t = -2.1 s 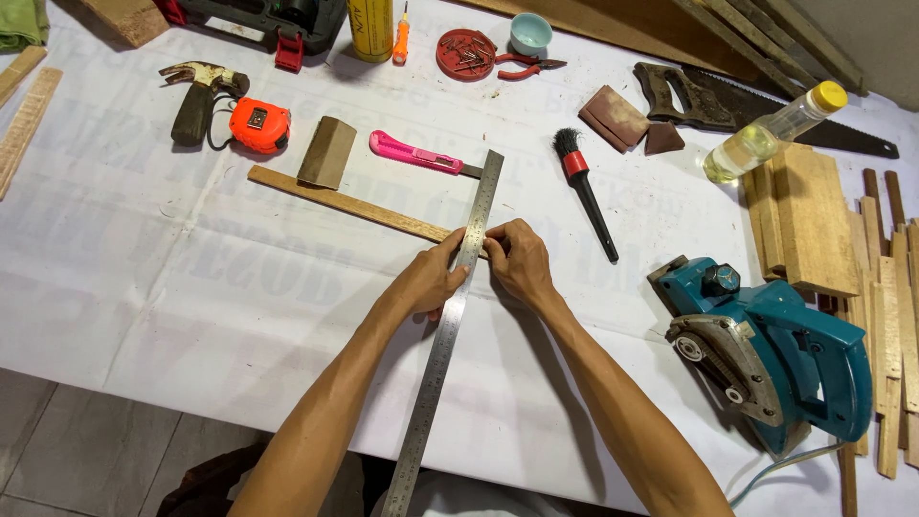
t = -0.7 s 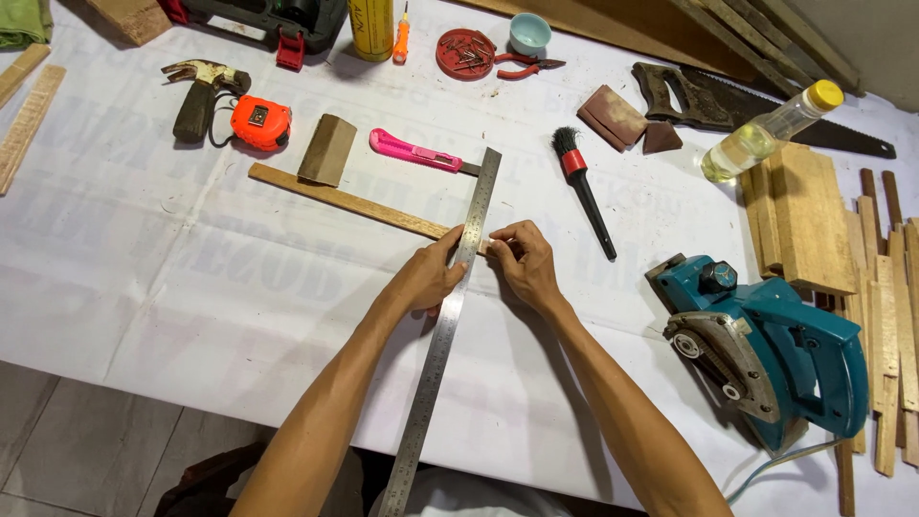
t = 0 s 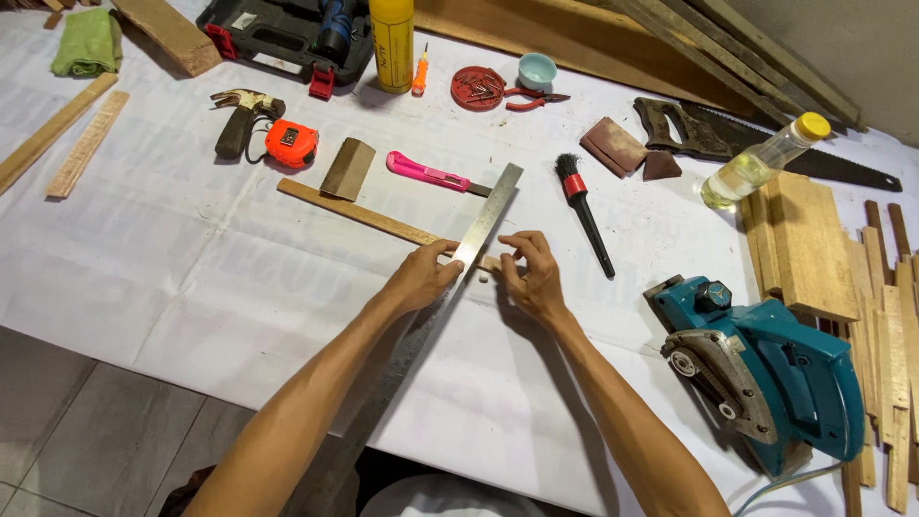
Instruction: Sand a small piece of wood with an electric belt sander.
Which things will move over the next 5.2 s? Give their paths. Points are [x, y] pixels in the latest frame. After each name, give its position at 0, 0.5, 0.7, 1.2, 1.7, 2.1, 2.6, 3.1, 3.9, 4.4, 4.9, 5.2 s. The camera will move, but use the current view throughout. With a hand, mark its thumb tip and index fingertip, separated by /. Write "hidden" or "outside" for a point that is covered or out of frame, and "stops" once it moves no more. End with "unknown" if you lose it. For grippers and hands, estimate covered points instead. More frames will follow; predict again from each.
long steel ruler: [419, 333] [328, 255] [282, 219] [215, 77] [216, 58] [212, 59] [224, 57] stops
left hand: [460, 264]/[458, 251] [444, 256]/[421, 238] [399, 237]/[381, 206] [302, 125]/[307, 94] [288, 105]/[291, 81] [287, 107]/[279, 89] [313, 143]/[313, 132] [369, 237]/[376, 215] [374, 209]/[389, 209] [374, 230]/[372, 219] [386, 249]/[372, 232] [408, 223]/[428, 168]
right hand: [505, 256]/[501, 241] [489, 238]/[483, 212] [456, 229]/[457, 202] [365, 144]/[374, 122] [344, 117]/[352, 102] [347, 123]/[357, 105] [387, 172]/[388, 155] [455, 241]/[456, 233] [478, 244]/[479, 245] [482, 257]/[477, 250] [473, 263]/[474, 244] [490, 246]/[517, 194]

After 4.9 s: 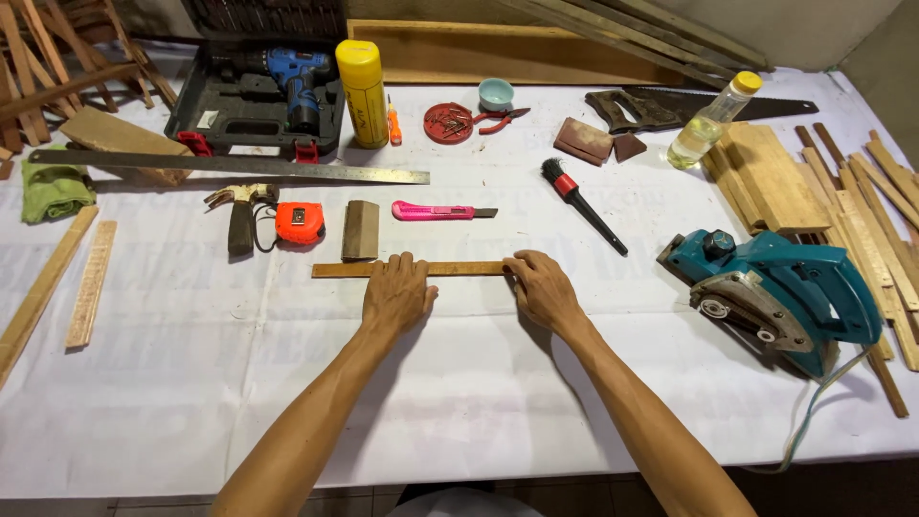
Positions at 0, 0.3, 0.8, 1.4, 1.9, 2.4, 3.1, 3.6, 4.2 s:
thin wooden strip workpiece: [434, 269] [408, 270] stops
teal electric sander / planer: [771, 294] [771, 294] [771, 294] [771, 294] [711, 299] [725, 307] [726, 293] [626, 266] [548, 248]
left hand: [433, 290]/[415, 278] [456, 260]/[464, 208] [567, 261]/[596, 216] [672, 297]/[704, 255] [700, 247]/[701, 227] [724, 241]/[708, 240] [713, 235]/[687, 229] [592, 227]/[565, 230] [503, 224]/[480, 231]
right hand: [513, 278]/[508, 261] [536, 258]/[549, 208] [657, 311]/[687, 264] [748, 341]/[793, 297] [772, 273]/[797, 235] [789, 280]/[771, 275] [787, 280]/[788, 282] [660, 260]/[671, 262] [556, 240]/[560, 238]

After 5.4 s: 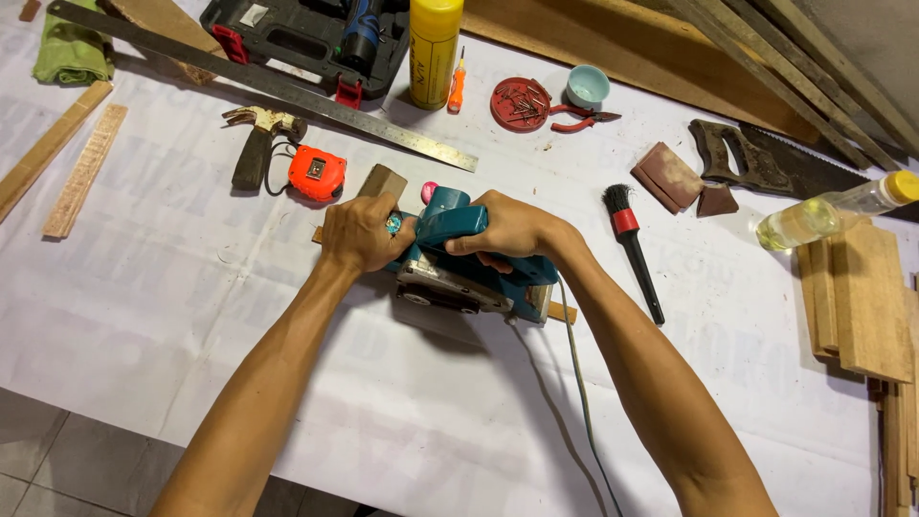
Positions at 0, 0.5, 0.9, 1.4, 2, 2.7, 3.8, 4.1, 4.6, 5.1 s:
teal electric sander / planer: [462, 258] [473, 267] [441, 255] [440, 258] [440, 258] [440, 258] [476, 282] [521, 306] [529, 313] [450, 295]
small white chalk piece: hidden hidden hidden [549, 333] [591, 335] [638, 337] stops
left hand: [411, 222]/[389, 218] [441, 256]/[434, 232] [499, 323]/[485, 329] [553, 339]/[541, 331] [615, 312]/[598, 312] [583, 298]/[570, 299] [420, 236]/[408, 242] [461, 257]/[449, 261] [475, 262]/[462, 264] [395, 247]/[382, 249]
right hand: [453, 254]/[471, 255] [481, 256]/[490, 208] [522, 283]/[517, 219] [567, 316]/[551, 287] [644, 351]/[633, 333] [585, 298]/[571, 267] [461, 285]/[486, 281] [510, 308]/[537, 308] [522, 312]/[540, 301] [428, 295]/[453, 285]

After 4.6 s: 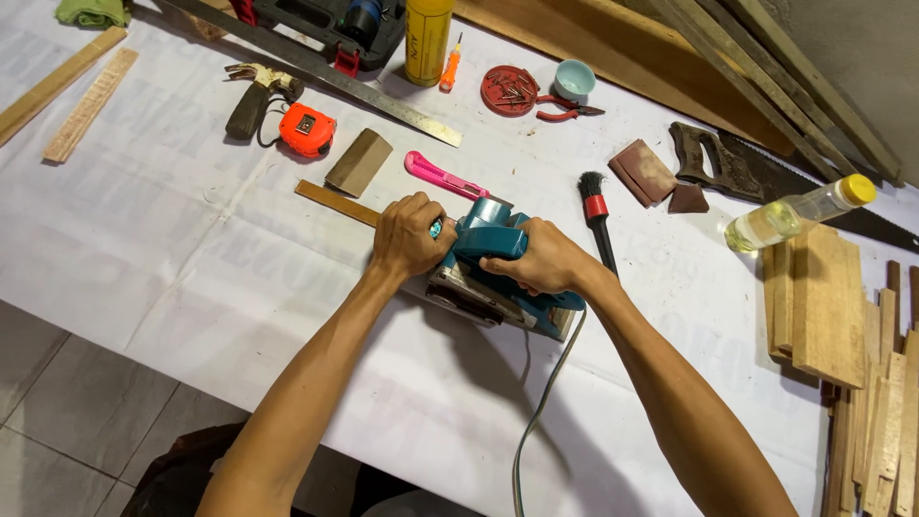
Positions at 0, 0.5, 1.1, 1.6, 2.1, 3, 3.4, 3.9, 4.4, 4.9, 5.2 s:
teal electric sander / planer: [495, 273] [423, 249] [366, 228] [438, 251] [527, 290] [406, 241] [329, 219] [343, 228] [486, 278] [536, 303] [502, 282]
left hand: [451, 223]/[439, 225] [377, 202]/[365, 203] [320, 182]/[309, 182] [388, 210]/[376, 213] [475, 240]/[461, 242] [358, 196]/[347, 194] [283, 178]/[277, 177] [292, 181]/[288, 182] [431, 225]/[419, 228] [483, 249]/[471, 253] [449, 231]/[438, 234]
right hand: [486, 267]/[506, 262] [400, 241]/[426, 238] [336, 219]/[376, 214] [417, 249]/[448, 256] [516, 284]/[538, 290] [380, 234]/[409, 234] [287, 217]/[322, 214] [297, 223]/[292, 189] [461, 275]/[439, 240] [522, 302]/[502, 264] [482, 283]/[465, 246]

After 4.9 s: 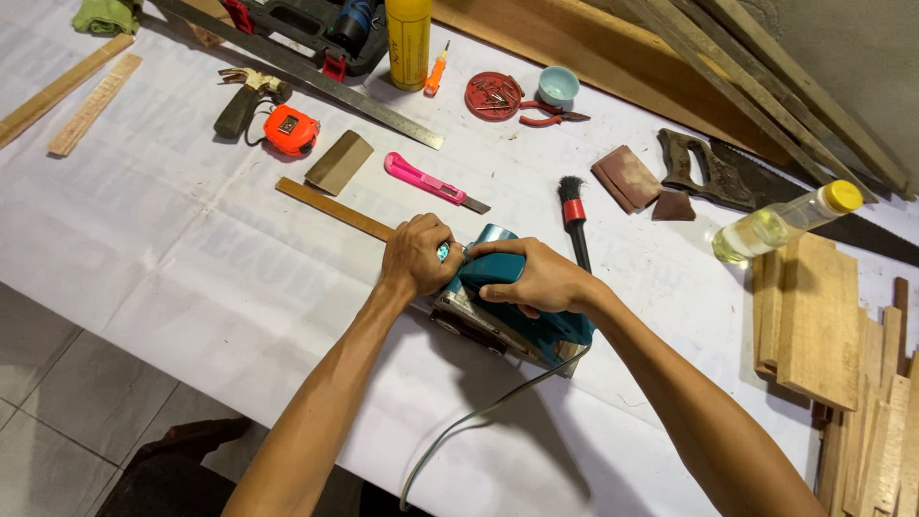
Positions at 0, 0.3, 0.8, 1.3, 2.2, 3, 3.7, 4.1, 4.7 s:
teal electric sander / planer: [505, 302] [471, 280] [342, 236] [292, 221] [474, 291] [495, 309] [390, 248] [316, 231] [339, 235]
left hand: [456, 248]/[444, 252] [422, 229]/[411, 232] [300, 191]/[292, 186] [253, 175]/[249, 173] [423, 234]/[413, 237] [445, 251]/[433, 257] [346, 205]/[336, 208] [281, 192]/[269, 192] [299, 194]/[287, 195]
right hand: [484, 298]/[467, 260] [443, 278]/[430, 242] [292, 227]/[296, 193] [227, 201]/[236, 174] [438, 288]/[427, 249] [465, 304]/[454, 265] [345, 241]/[343, 212] [263, 223]/[269, 196] [290, 226]/[292, 198]

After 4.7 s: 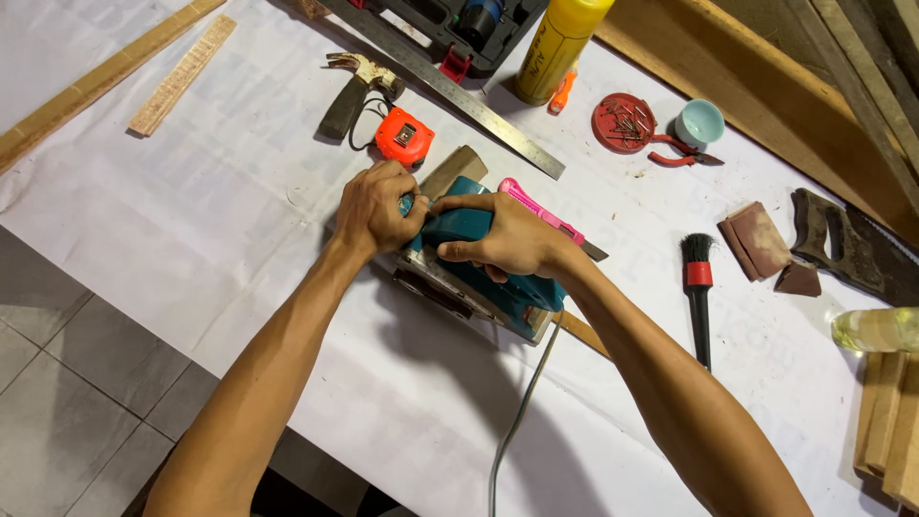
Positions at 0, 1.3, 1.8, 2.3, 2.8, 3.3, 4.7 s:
teal electric sander / planer: [471, 261] [653, 399] [590, 342] [471, 255] [391, 215] [398, 213] [596, 353]
left hand: [422, 200]/[408, 199] [595, 315]/[576, 315] [535, 265]/[521, 267] [426, 186]/[414, 184] [351, 152]/[342, 151] [354, 154]/[342, 159] [549, 274]/[531, 273]
right hand: [440, 257]/[432, 215] [642, 400]/[622, 345] [574, 340]/[557, 291] [434, 239]/[433, 197] [349, 192]/[350, 159] [357, 187]/[352, 160] [582, 349]/[568, 302]

